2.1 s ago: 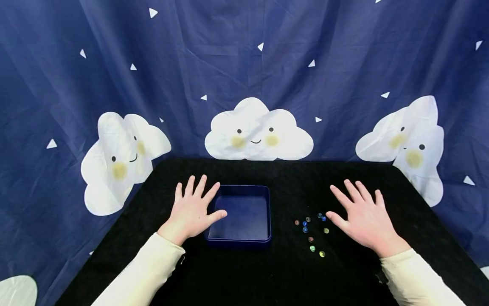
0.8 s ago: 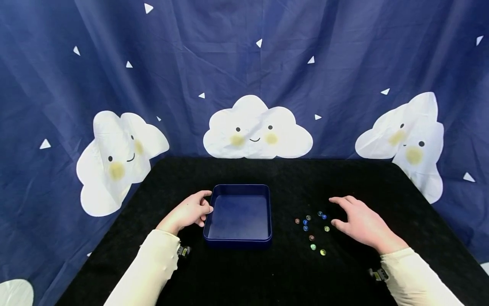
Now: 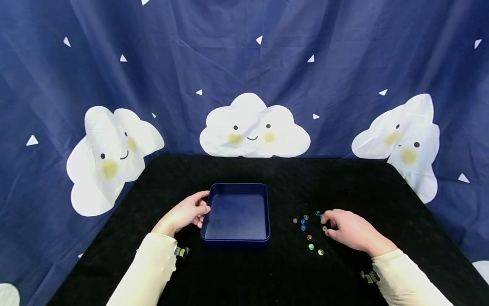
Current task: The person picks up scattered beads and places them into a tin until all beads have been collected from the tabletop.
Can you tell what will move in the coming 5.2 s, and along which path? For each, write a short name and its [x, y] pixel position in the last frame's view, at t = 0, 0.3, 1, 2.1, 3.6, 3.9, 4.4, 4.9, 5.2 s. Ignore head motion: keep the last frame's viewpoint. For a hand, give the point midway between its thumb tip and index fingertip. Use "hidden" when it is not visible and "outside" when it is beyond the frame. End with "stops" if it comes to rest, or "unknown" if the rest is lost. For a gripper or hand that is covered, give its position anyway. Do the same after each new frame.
yellow-green glass bead: [324, 228] [322, 226] [299, 215] hidden [247, 204] stops
blue glass bead: [321, 216] [321, 216] [321, 216] [321, 216] hidden hidden [322, 212] [311, 207] [291, 213]
right hand: [324, 229] [321, 228] [299, 217] [266, 216] [314, 210] [320, 214] [322, 216] [310, 210] [290, 214]

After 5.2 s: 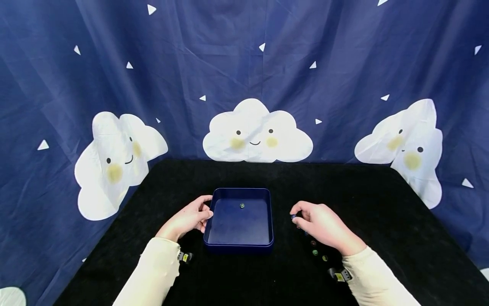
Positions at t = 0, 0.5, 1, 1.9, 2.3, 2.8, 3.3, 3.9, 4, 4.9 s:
blue glass bead: [293, 217] [276, 218] [247, 212] stops
dark teal glass bead: [321, 218] [321, 218] [321, 218] [321, 218] [321, 218] [321, 218] [322, 222] [319, 222] [315, 222] [283, 222]
right hand: [292, 218] [274, 220] [270, 223] [305, 212] [318, 210] [320, 220] [320, 225] [316, 224] [314, 223] [277, 223]

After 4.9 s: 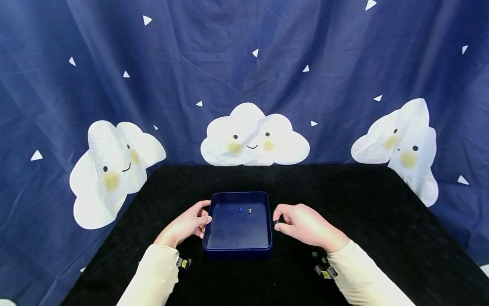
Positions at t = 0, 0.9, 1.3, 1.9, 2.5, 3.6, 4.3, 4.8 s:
dark teal glass bead: [276, 223] [238, 208] stops
dark olive glass bead: [308, 224] [308, 224] [308, 224] [308, 224] [308, 224] [309, 224] [292, 216] [281, 216]
right hand: [275, 225] [269, 224] [277, 222] [297, 218] [312, 222] [310, 227] [291, 219] [280, 219]

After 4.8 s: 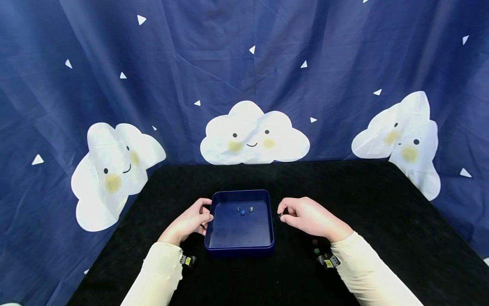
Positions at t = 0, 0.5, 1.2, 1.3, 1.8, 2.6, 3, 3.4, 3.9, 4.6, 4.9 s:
dark olive glass bead: [280, 215] [270, 217] [225, 205] stops
blue glass bead: [306, 226] [306, 226] [306, 226] [306, 226] [306, 226] [306, 226] [306, 226] [307, 225] [303, 216] [280, 211] [271, 210]
right hand: [280, 217] [270, 219] [267, 220] [268, 220] [279, 216] [306, 225] [309, 228] [309, 228] [303, 218] [279, 213] [271, 212]

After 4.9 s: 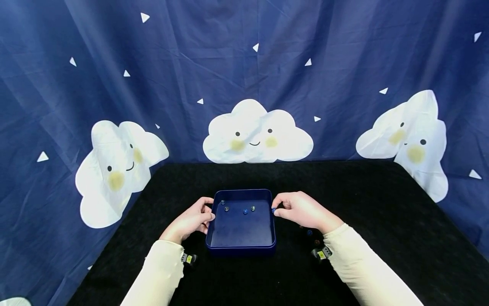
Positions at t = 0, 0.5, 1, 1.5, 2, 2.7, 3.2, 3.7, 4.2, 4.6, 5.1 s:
blue glass bead: [274, 210] [225, 207] stops
reddish glass bead: [301, 225] [301, 225] [301, 225] [301, 225] [301, 225] [300, 224] [295, 217] [289, 211] [282, 209] [272, 208] [264, 210]
right hand: [274, 212] [268, 213] [276, 211] [293, 212] [300, 223] [300, 226] [295, 220] [290, 214] [282, 210] [272, 209] [265, 211]

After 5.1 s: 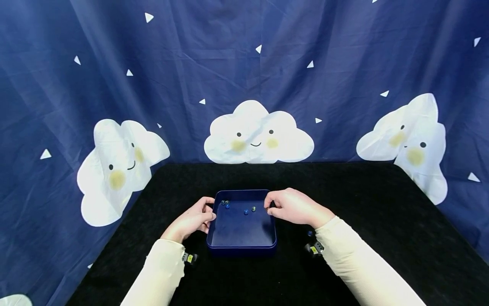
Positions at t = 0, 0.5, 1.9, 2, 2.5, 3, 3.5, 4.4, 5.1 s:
reddish glass bead: [267, 209] [234, 208] stops
blue glass bead: [310, 234] [310, 234] [310, 234] [310, 234] [310, 231] [308, 229] [303, 223] [286, 217] [279, 217]
right hand: [266, 211] [269, 211] [303, 223] [306, 225] [311, 234] [310, 233] [303, 226] [286, 219] [279, 220]

